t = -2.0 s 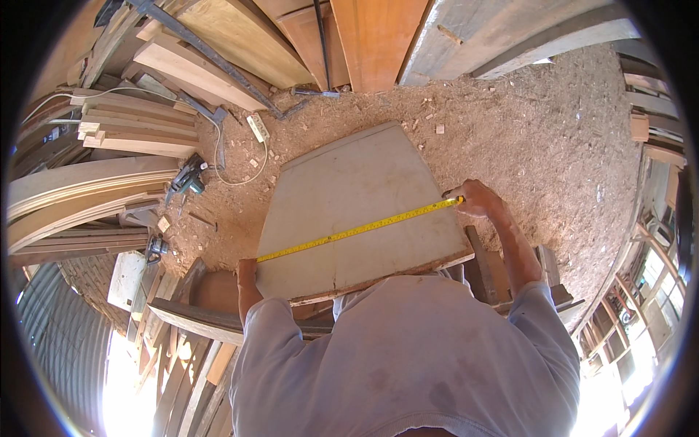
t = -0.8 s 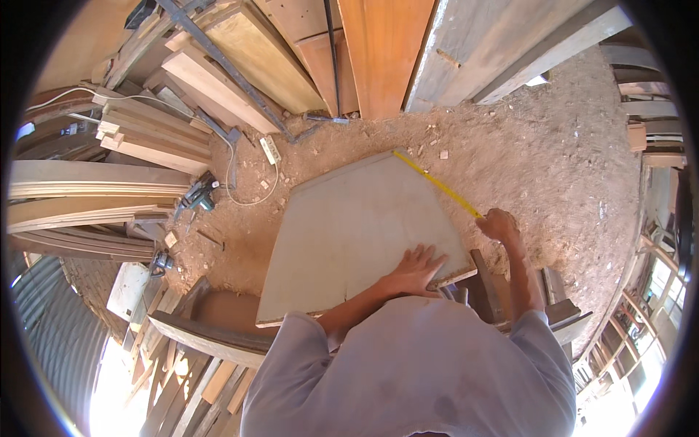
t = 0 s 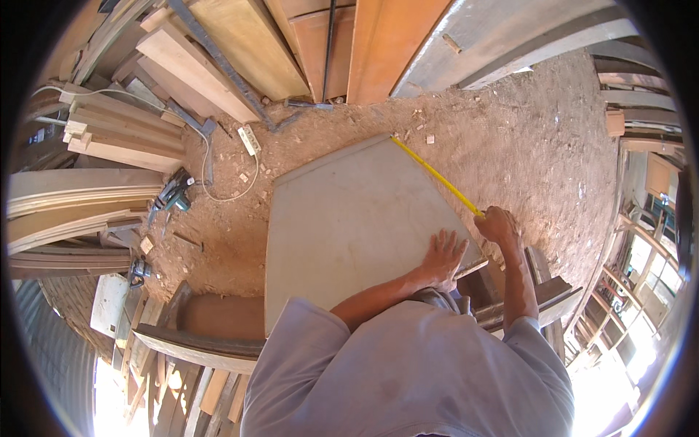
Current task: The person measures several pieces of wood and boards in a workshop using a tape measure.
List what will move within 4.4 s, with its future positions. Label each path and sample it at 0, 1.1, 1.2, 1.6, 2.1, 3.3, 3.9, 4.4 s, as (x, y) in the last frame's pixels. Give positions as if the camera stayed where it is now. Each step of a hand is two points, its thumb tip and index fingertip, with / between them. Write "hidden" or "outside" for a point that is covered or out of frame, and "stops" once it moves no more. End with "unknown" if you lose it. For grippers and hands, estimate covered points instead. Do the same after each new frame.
yellow tape measure: (485, 217) (487, 270) (487, 270) (487, 270) (487, 271) (496, 227) (414, 207) (413, 203)
right hand: (479, 218)/(488, 220) (479, 275)/(490, 269) (480, 275)/(490, 269) (481, 274)/(491, 272) (480, 275)/(489, 273) (496, 231)/(495, 224) (415, 211)/(408, 207) (414, 204)/(408, 202)

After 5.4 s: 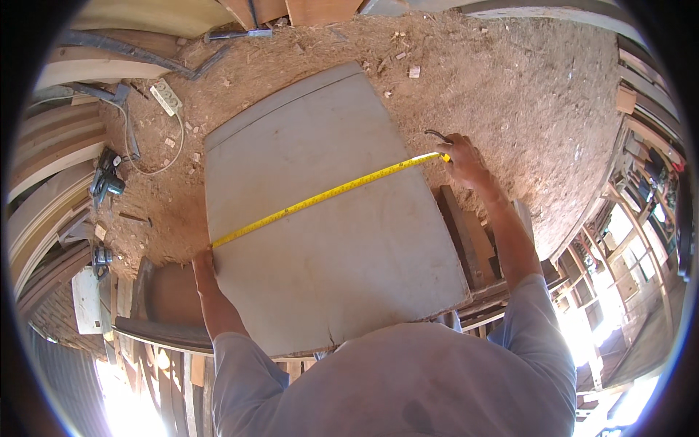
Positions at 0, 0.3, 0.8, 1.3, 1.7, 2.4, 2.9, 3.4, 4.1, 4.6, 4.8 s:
yellow tape measure: (450, 157) (450, 158) (447, 158) (441, 161) (421, 179) (417, 180) (417, 176) (416, 174) (415, 173) (419, 168) (421, 180)
left hand: (207, 248)/(211, 258) (206, 251)/(210, 254) (206, 248)/(210, 251) (206, 252)/(203, 251) (235, 239)/(214, 244) (314, 225)/(283, 225) (315, 225)/(283, 225) unknown
right hand: (449, 160)/(439, 147) (446, 160)/(437, 147) (447, 162)/(437, 148) (441, 164)/(429, 150) (421, 185)/(417, 167) (415, 184)/(417, 171) (412, 177)/(415, 163) (412, 175)/(415, 166) (409, 175)/(413, 163) (418, 170)/(414, 163) (419, 182)/(414, 184)

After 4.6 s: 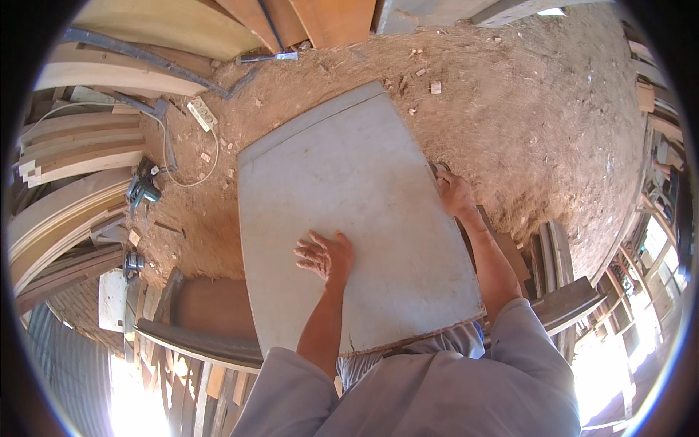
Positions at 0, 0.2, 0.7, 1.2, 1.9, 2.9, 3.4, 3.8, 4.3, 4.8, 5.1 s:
grey wooden board: (345, 216) (349, 217) (353, 215) (352, 218) (391, 237) (330, 218) (327, 209) (337, 223) (421, 220) (410, 228) (402, 226)
yellow tape measure: (443, 180) (447, 194) (444, 194) (446, 194) (457, 264) (474, 272) hidden hidden hidden hidden hidden
left hand: (338, 235)/(307, 234) (336, 235)/(305, 234) (329, 232)/(300, 230) (325, 230)/(298, 227) (471, 251)/(476, 232) (223, 268)/(222, 263) (201, 285)/(211, 282) (203, 282)/(204, 278) (244, 241)/(229, 245) (214, 272)/(224, 259) (237, 276)/(241, 268)
right hand: (443, 182)/(439, 176) (444, 195)/(441, 198) (438, 195)/(440, 198) (437, 196)/(438, 193) (461, 244)/(452, 243) (484, 231)/(459, 225) (455, 196)/(437, 196) (486, 213)/(473, 206) (525, 248)/(513, 242) (509, 263)/(496, 256) (493, 259)/(487, 255)

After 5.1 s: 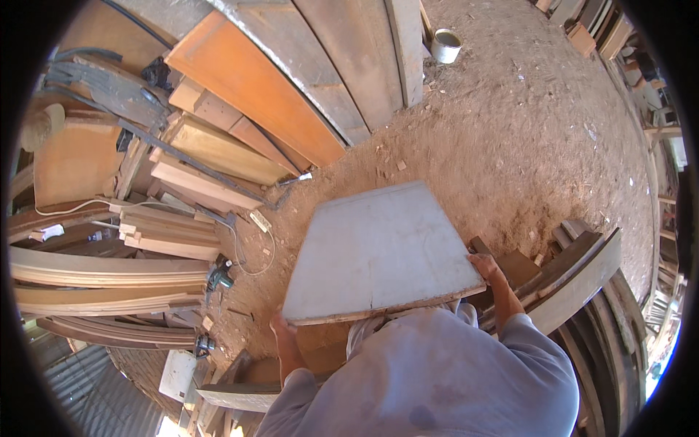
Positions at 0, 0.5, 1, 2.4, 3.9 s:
grey wooden board: (378, 249) (375, 261) (375, 266) (359, 283) (374, 253)
yellow tape measure: hidden hidden hidden (404, 295) (465, 273)
left hand: (282, 304)/(286, 301) (287, 316)/(292, 311) (292, 320)/(290, 314) (324, 302)/(328, 302) (285, 300)/(283, 302)
right hand: (468, 257)/(469, 259) (467, 265)/(476, 259) (472, 261)/(476, 252) (401, 310)/(396, 283) (463, 281)/(457, 270)

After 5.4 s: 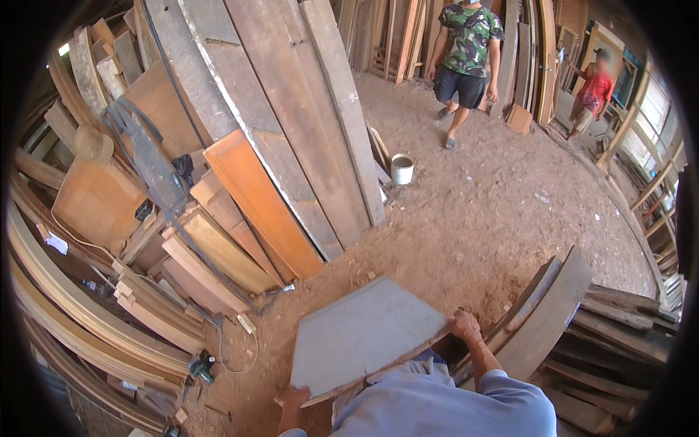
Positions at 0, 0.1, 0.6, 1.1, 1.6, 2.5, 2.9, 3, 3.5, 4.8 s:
grey wooden board: (360, 333) (362, 332) (365, 333) (358, 334) (351, 308) (354, 317) (372, 331) (360, 334) (359, 335) (353, 340)
yellow tape measure: hidden hidden (446, 352) (446, 330) (446, 308) (429, 312) (450, 354) (440, 353) hidden hidden
left hand: (307, 386)/(295, 387) (336, 387)/(323, 371) (338, 389)/(340, 370) (337, 390)/(339, 370) (311, 347)/(307, 335) (318, 352)/(318, 342) (334, 385)/(335, 372) (333, 384)/(335, 370) (334, 392)/(330, 374) (318, 380)/(313, 374)
right hand: (451, 320)/(456, 319) (446, 323)/(451, 319) (445, 340)/(443, 337) (452, 326)/(455, 321) (438, 298)/(436, 298) (434, 293)/(430, 298) (438, 352)/(432, 346) (445, 355)/(435, 347) (448, 322)/(453, 321) (419, 325)/(421, 321)

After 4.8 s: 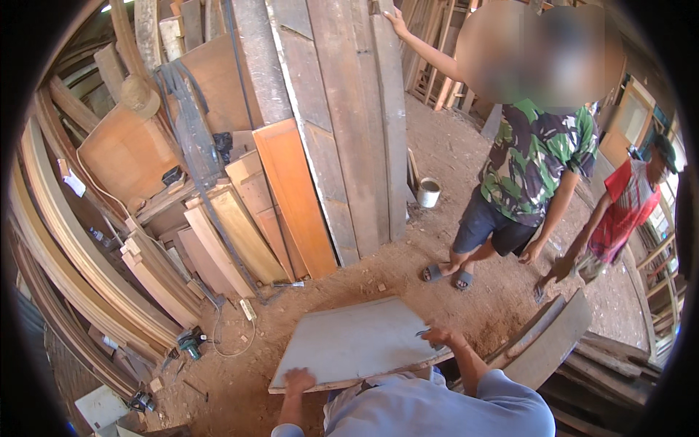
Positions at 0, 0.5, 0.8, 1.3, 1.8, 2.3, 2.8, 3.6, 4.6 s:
grey wooden board: (358, 342) (356, 337) (356, 337) (358, 342) (350, 345) (356, 345) (360, 347) (363, 352) (366, 360)
yellow tape measure: hidden (382, 360) (381, 366) (457, 352) (428, 346) (428, 345) (429, 342) (430, 351) (456, 335)
left hand: (313, 376)/(308, 370) (377, 360)/(381, 362) (374, 363)/(376, 368) (269, 375)/(266, 378) (282, 380)/(280, 377) (282, 372)/(283, 375) (282, 371)/(282, 374) (276, 376)/(275, 380) (268, 377)/(269, 382)
right hand: (424, 337)/(426, 335) (375, 368)/(378, 347) (376, 373)/(370, 358) (453, 356)/(450, 354) (426, 349)/(424, 345) (427, 349)/(425, 347) (427, 347)/(424, 345) (427, 351)/(422, 347) (454, 335)/(452, 328)

